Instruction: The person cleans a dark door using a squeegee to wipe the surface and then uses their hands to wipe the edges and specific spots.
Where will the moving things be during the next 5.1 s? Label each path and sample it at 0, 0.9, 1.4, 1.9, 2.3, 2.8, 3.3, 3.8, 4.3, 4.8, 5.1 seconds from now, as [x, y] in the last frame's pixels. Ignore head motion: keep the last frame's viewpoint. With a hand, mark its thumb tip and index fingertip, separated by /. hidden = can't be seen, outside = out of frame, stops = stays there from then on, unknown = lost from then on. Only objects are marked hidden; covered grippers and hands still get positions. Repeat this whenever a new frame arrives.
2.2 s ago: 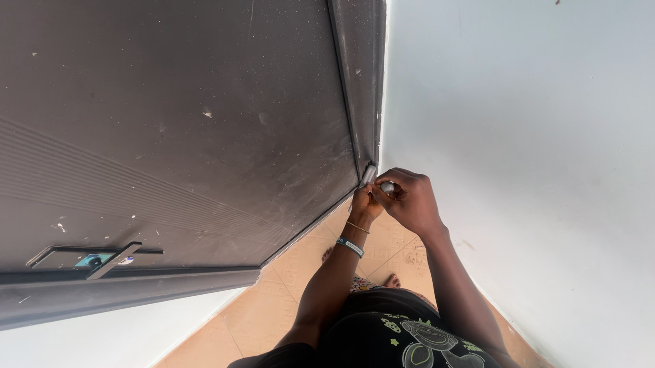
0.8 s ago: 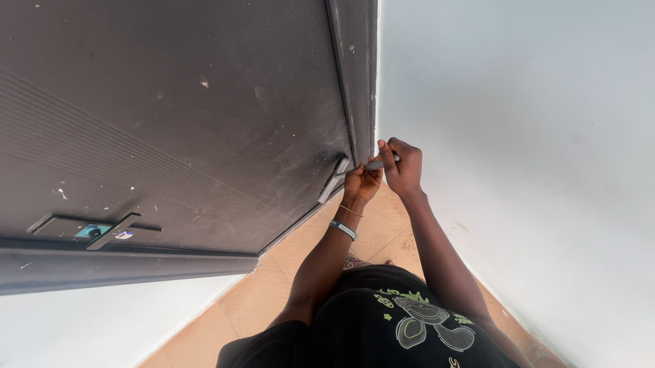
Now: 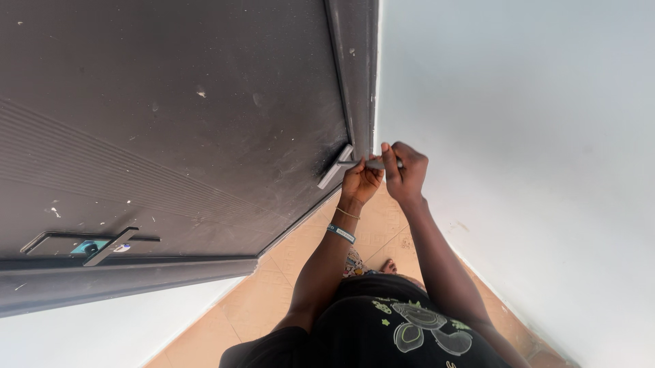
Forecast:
gray long-handled squeegee brush: [368, 165] [350, 172] [353, 181] [352, 187] [364, 180] [366, 181] [368, 176] [370, 177] [368, 169] [352, 178] [344, 181]
left hand: [362, 157]/[369, 157] [364, 170]/[369, 168] [369, 178]/[371, 179] [370, 172]/[372, 174] [379, 177]/[380, 181] [383, 175]/[387, 174] [381, 173]/[390, 170] [382, 176]/[391, 172] [386, 164]/[394, 162] [365, 163]/[371, 161] [353, 164]/[355, 163]
right hand: [384, 145]/[389, 163] [371, 185]/[363, 174] [368, 187]/[374, 192] [376, 205]/[379, 204] [380, 194]/[387, 195] [386, 185]/[392, 184] [393, 175]/[394, 172] [393, 176]/[393, 174] [390, 173]/[394, 172] [377, 182]/[382, 183] [370, 189]/[379, 187]

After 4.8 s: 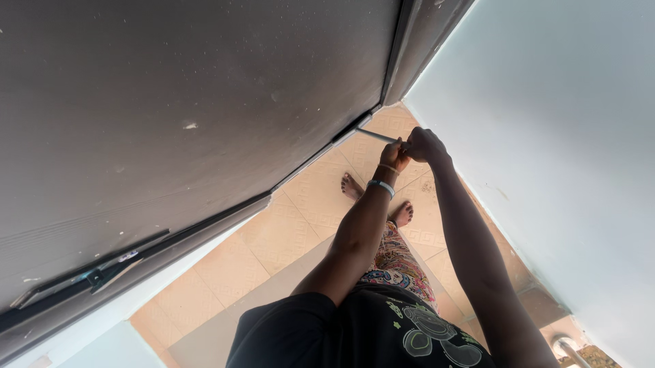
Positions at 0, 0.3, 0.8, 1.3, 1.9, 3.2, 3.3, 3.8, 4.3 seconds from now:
gray long-handled squeegee brush: [382, 137] [372, 140] [327, 164] [338, 148] [339, 145] [326, 161] [330, 158] [313, 165] [325, 159]
left hand: [402, 125]/[410, 125] [391, 126]/[394, 127] [363, 137]/[365, 139] [356, 138]/[357, 141] [353, 141]/[360, 144] [354, 167]/[355, 170] [356, 169]/[358, 172] [344, 170]/[349, 173] [344, 166]/[345, 172]
right hand: [407, 148]/[412, 149] [397, 152]/[407, 152] [361, 174]/[365, 174] [363, 168]/[369, 169] [361, 170]/[366, 167] [347, 187]/[354, 185] [349, 188]/[355, 184] [338, 192]/[343, 188] [343, 190]/[346, 186]

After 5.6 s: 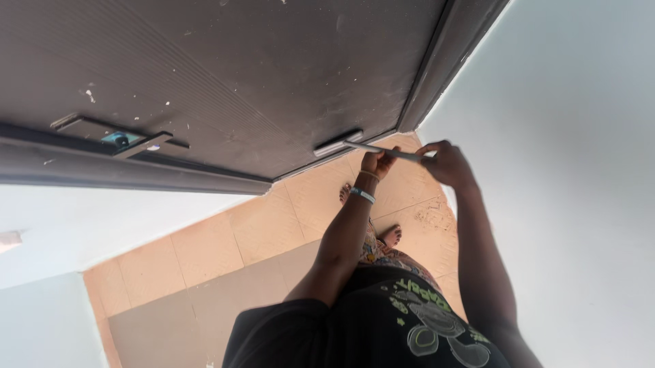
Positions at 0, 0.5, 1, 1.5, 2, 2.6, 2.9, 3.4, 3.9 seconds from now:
gray long-handled squeegee brush: [379, 150] [376, 142] [375, 150] [394, 137] [396, 144] [373, 146] [376, 138] [362, 154] [347, 156]
left hand: [384, 139]/[392, 136] [365, 129]/[370, 125] [366, 136]/[372, 132] [379, 127]/[384, 130] [376, 128]/[388, 133] [359, 131]/[370, 133] [364, 126]/[370, 130] [354, 137]/[363, 140] [338, 145]/[346, 142]
right hand: [421, 158]/[419, 152] [392, 156]/[398, 146] [392, 153]/[401, 159] [439, 154]/[447, 163] [472, 191]/[470, 185] [408, 170]/[424, 179] [441, 154]/[453, 171] [400, 176]/[414, 186] [366, 164]/[380, 177]

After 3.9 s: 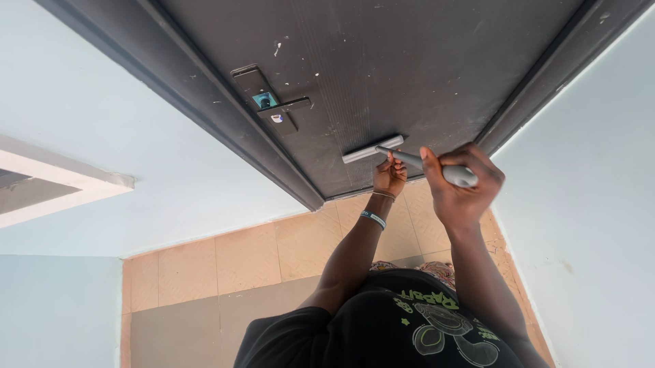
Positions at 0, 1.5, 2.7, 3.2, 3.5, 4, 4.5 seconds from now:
gray long-handled squeegee brush: [401, 156] [361, 163] [363, 165] stops
left hand: [390, 150]/[399, 149] [352, 157]/[364, 152] [353, 163]/[365, 157] [350, 168]/[357, 163] [353, 170]/[364, 164] [355, 167]/[365, 158] [359, 168]/[370, 161]
right hand: [428, 155]/[440, 170] [382, 183]/[403, 192] [387, 199]/[406, 202] [377, 189]/[392, 202] [388, 192]/[404, 210] [372, 181]/[384, 190] [365, 173]/[377, 183]

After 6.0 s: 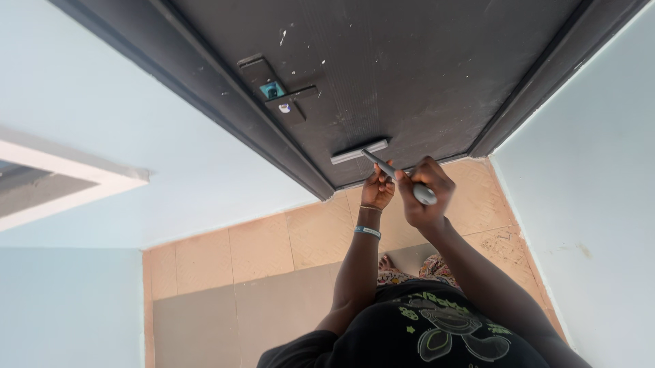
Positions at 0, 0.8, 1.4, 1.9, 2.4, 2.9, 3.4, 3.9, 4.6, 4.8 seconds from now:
gray long-handled squeegee brush: [384, 166] [374, 161] [383, 158] [371, 158] [374, 154] [374, 153] [370, 155] [372, 160] [386, 160] [383, 166]
left hand: [374, 161]/[390, 158] [371, 159]/[384, 152] [377, 156]/[396, 152] [368, 156]/[379, 152] [370, 152]/[383, 145] [369, 151]/[385, 150] [368, 153]/[386, 144] [365, 157]/[383, 148] [376, 157]/[392, 155] [376, 160]/[395, 154]
right hand: [399, 171]/[414, 186] [378, 180]/[383, 183] [390, 177]/[402, 192] [369, 177]/[381, 188] [374, 168]/[380, 176] [378, 165]/[388, 175] [375, 163]/[380, 171] [384, 157]/[389, 166] [400, 155]/[404, 165] [390, 164]/[394, 169]

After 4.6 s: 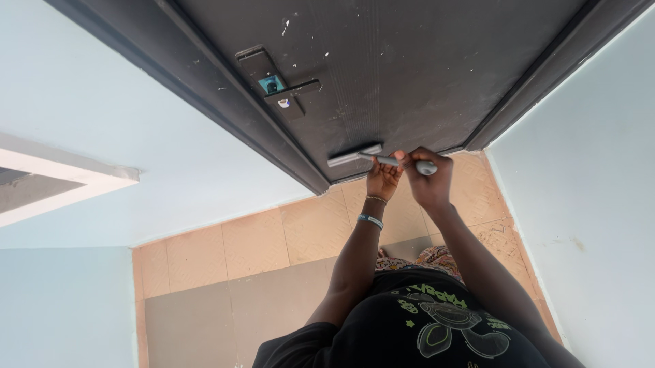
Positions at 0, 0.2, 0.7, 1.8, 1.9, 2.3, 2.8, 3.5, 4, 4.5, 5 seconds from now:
gray long-handled squeegee brush: [383, 159] [379, 166] [376, 177] [376, 164] [378, 166] [386, 155] [399, 146] [402, 147] [399, 152] [392, 147] [387, 142]
left hand: [372, 156]/[388, 153] [372, 158]/[391, 152] [369, 170]/[383, 167] [365, 157]/[381, 162] [366, 158]/[381, 156] [365, 148]/[388, 156] [379, 141]/[394, 151] [395, 148]/[414, 138] [393, 145]/[417, 146] [387, 145]/[409, 144] [384, 142]/[404, 140]
right hand: [397, 155]/[401, 166] [386, 164]/[391, 170] [372, 187]/[380, 187] [388, 194]/[401, 183] [390, 195]/[402, 183] [429, 190]/[441, 183] [449, 169]/[459, 177] [420, 148]/[429, 161] [404, 148]/[413, 161] [397, 148]/[405, 162] [392, 140]/[408, 159]

